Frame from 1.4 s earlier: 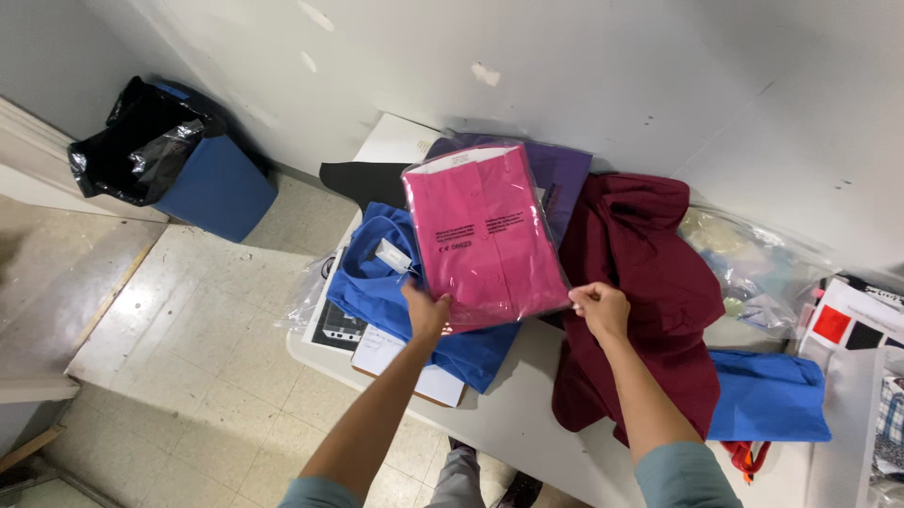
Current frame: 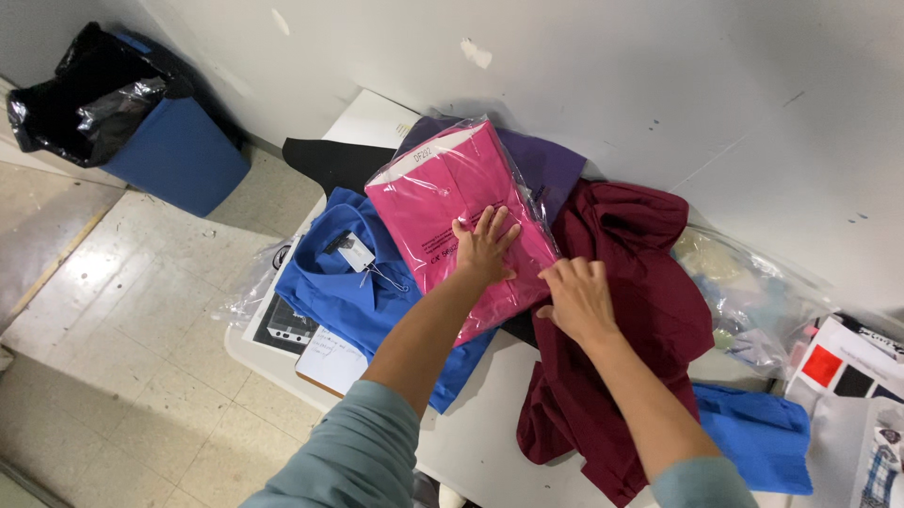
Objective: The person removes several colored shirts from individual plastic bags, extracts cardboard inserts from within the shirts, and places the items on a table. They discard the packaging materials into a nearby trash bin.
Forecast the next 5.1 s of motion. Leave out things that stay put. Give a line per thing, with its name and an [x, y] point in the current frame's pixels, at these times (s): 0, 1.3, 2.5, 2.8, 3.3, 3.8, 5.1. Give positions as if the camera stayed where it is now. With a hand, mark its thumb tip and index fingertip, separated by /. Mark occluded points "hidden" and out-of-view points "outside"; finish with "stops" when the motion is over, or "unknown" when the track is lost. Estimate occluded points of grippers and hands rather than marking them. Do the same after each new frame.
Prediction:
pink shirt: [459, 226] [459, 226] [459, 226] [459, 226] [479, 228] [571, 341] [470, 355]
clear plastic bag: [463, 226] [470, 231] [475, 233] [475, 233] [479, 235] [393, 227] [335, 260]
white cardboard insert: [421, 155] [421, 155] [421, 155] [421, 155] [431, 148] [469, 265] [394, 290]
left hand: [515, 275]/[517, 229] [489, 285]/[505, 226] [482, 296]/[507, 225] [481, 270]/[500, 210] [396, 170]/[403, 172] [276, 150]/[283, 156] [395, 327]/[373, 306]
right hand: [550, 307]/[548, 275] [506, 332]/[516, 325] [500, 354]/[504, 358] [520, 328]/[521, 327] [522, 294]/[527, 285] [652, 378]/[654, 364] [489, 320]/[514, 293]

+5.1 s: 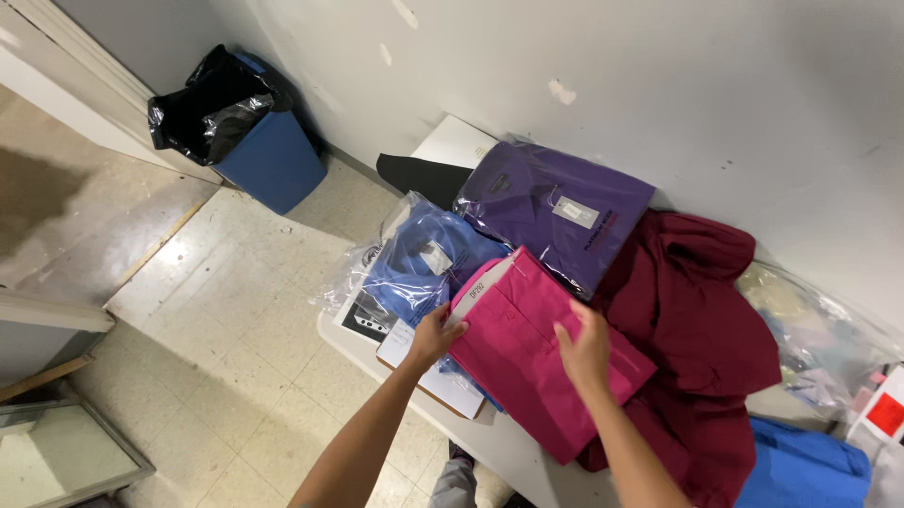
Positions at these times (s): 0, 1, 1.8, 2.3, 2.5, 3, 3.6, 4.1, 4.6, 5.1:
pink shirt: [544, 353] [543, 359] [542, 360] [536, 355] [535, 352] [545, 352] [581, 381] [599, 397] [596, 395] [590, 391]
white cardboard insert: [480, 289] [477, 289] [480, 286] [472, 291] [461, 301] [487, 281] [486, 286] [494, 275] stops
left hand: [468, 324]/[447, 304] [471, 342]/[459, 325] [480, 334]/[483, 310] [477, 334]/[481, 311] [438, 319]/[447, 306] [448, 322]/[454, 313] [448, 320]/[451, 313] [477, 312]/[476, 297] [494, 311]/[487, 299] [489, 299]/[493, 299]
right hand: [557, 326]/[581, 304] [513, 267]/[519, 264] [519, 258]/[520, 260] [471, 250]/[478, 247] [474, 278]/[471, 280] [467, 325]/[473, 319] [736, 477]/[723, 451] [640, 399]/[650, 395] [530, 358]/[542, 344] [530, 361]/[542, 349]

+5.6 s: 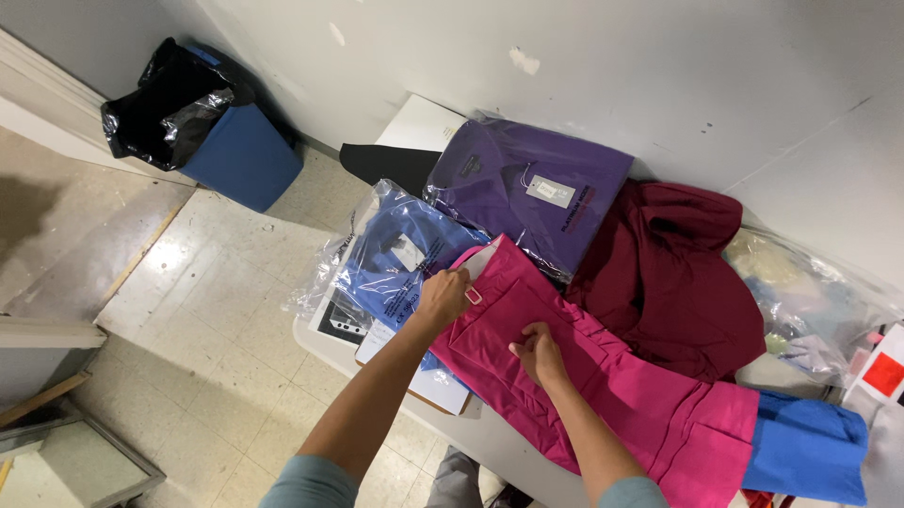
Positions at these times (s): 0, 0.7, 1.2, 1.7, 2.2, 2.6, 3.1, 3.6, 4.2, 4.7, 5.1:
pink shirt: [579, 374] [550, 374] [550, 374] [530, 356] [518, 347] [514, 344] [509, 337] [508, 333] [487, 344] stops
clear plastic bag: [391, 251] [391, 251] [391, 251] [391, 251] [391, 251] [391, 251] [391, 251] [391, 251] [392, 258] [384, 236] [340, 167]
white cardboard insert: [480, 261] [449, 284] [449, 284] [444, 285] [436, 274] [431, 266] [422, 257] [415, 249] [355, 258] stops
left hand: [462, 296]/[464, 290] [404, 281]/[409, 289] [392, 282]/[408, 290] [428, 321]/[425, 322] [419, 306]/[420, 314] [413, 296]/[418, 304] [421, 297]/[421, 302] [413, 287]/[418, 296] [331, 324]/[333, 315] [365, 286]/[372, 303] [297, 220]/[316, 257]
right hand: [514, 346]/[525, 333] [494, 282]/[486, 282] [477, 245]/[477, 224] [481, 247]/[479, 247] [482, 240]/[483, 240] [488, 234]/[490, 235] [482, 230]/[485, 232] [495, 216]/[492, 219] [452, 211]/[444, 207] [431, 217]/[438, 219] [425, 140]/[433, 141]

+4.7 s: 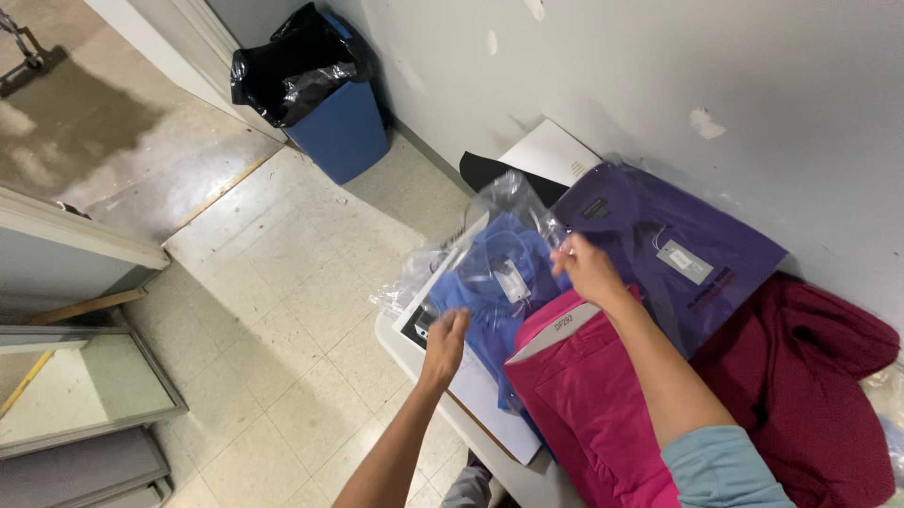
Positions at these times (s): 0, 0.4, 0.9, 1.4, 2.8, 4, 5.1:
clear plastic bag: [497, 261] [509, 194] [644, 162] [422, 231] [281, 12] [302, 69] hidden
left hand: [473, 310]/[473, 327] [461, 242]/[466, 283] [485, 293]/[517, 326] [330, 251]/[446, 263] [264, 22]/[266, 33] [284, 61]/[284, 65] [520, 224]/[543, 205]
right hand: [553, 256]/[558, 259] [607, 191]/[614, 194] [831, 123]/[838, 146] [455, 265]/[454, 223] [283, 45]/[294, 45] [306, 74]/[320, 82] [568, 367]/[596, 376]

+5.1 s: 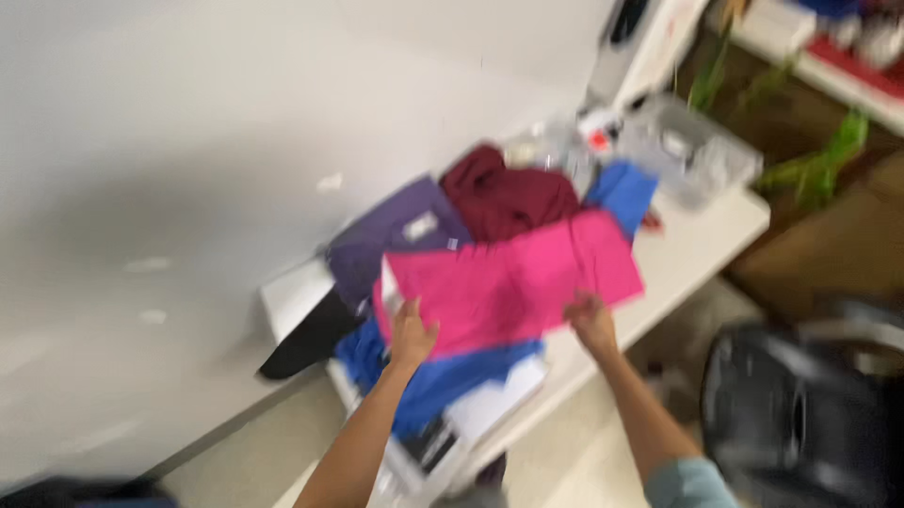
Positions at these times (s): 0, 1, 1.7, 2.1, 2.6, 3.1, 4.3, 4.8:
pink shirt: [508, 286] [474, 338] [474, 314] [482, 312] [478, 306] [482, 299] [490, 316] [514, 294]
white cardboard insert: [388, 286] [357, 356] [373, 344] [394, 311] [414, 286] stops
left hand: [438, 324]/[427, 300] [433, 384]/[428, 368] [439, 350]/[424, 355] [457, 332]/[428, 330] [453, 312]/[415, 296] [442, 307]/[438, 301] [390, 463]/[377, 468] [424, 423]/[397, 424]
right hand: [570, 315]/[577, 297] [509, 307]/[494, 287] [495, 197]/[496, 204] [492, 195]/[485, 207] [510, 265]/[509, 245] [504, 212]/[513, 215] [566, 232]/[539, 229] [532, 255]/[529, 256]

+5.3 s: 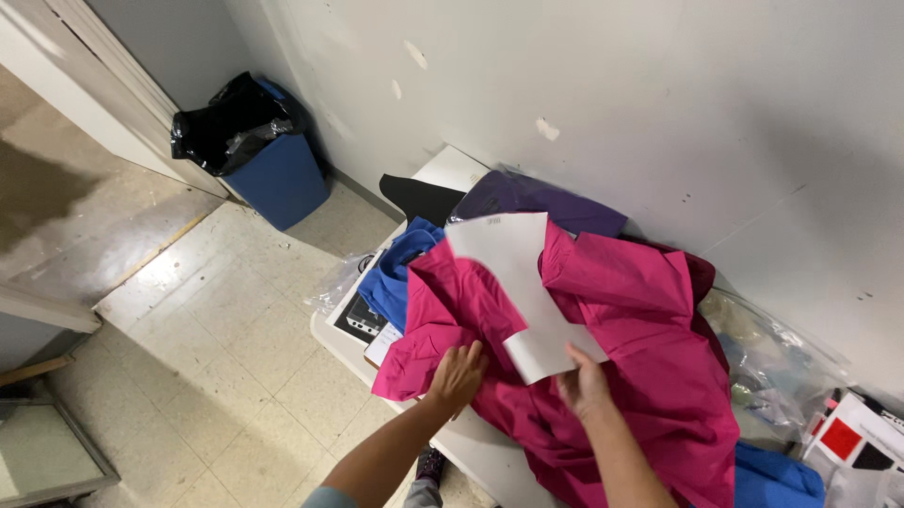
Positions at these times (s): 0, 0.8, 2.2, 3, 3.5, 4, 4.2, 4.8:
pink shirt: [593, 339] [554, 335] [538, 365] [579, 369] [591, 406] [644, 453] [628, 470] [628, 470]
white cardboard insert: [520, 289] [609, 147] [628, 284] [420, 376] [431, 372] [398, 387] [387, 381] [374, 382]
left hand: [477, 395]/[479, 361] [473, 402]/[472, 401] [394, 337]/[400, 321] [449, 408]/[440, 409] [471, 400]/[461, 404] [416, 416]/[417, 418] [410, 409]/[407, 410] [410, 423]/[404, 422]
right hand: [565, 329]/[563, 341] [629, 246]/[605, 234] [662, 341]/[660, 346] [688, 427]/[756, 444] [749, 414]/[759, 422] [896, 399]/[902, 407] [817, 420]/[844, 410] [611, 440]/[614, 424]

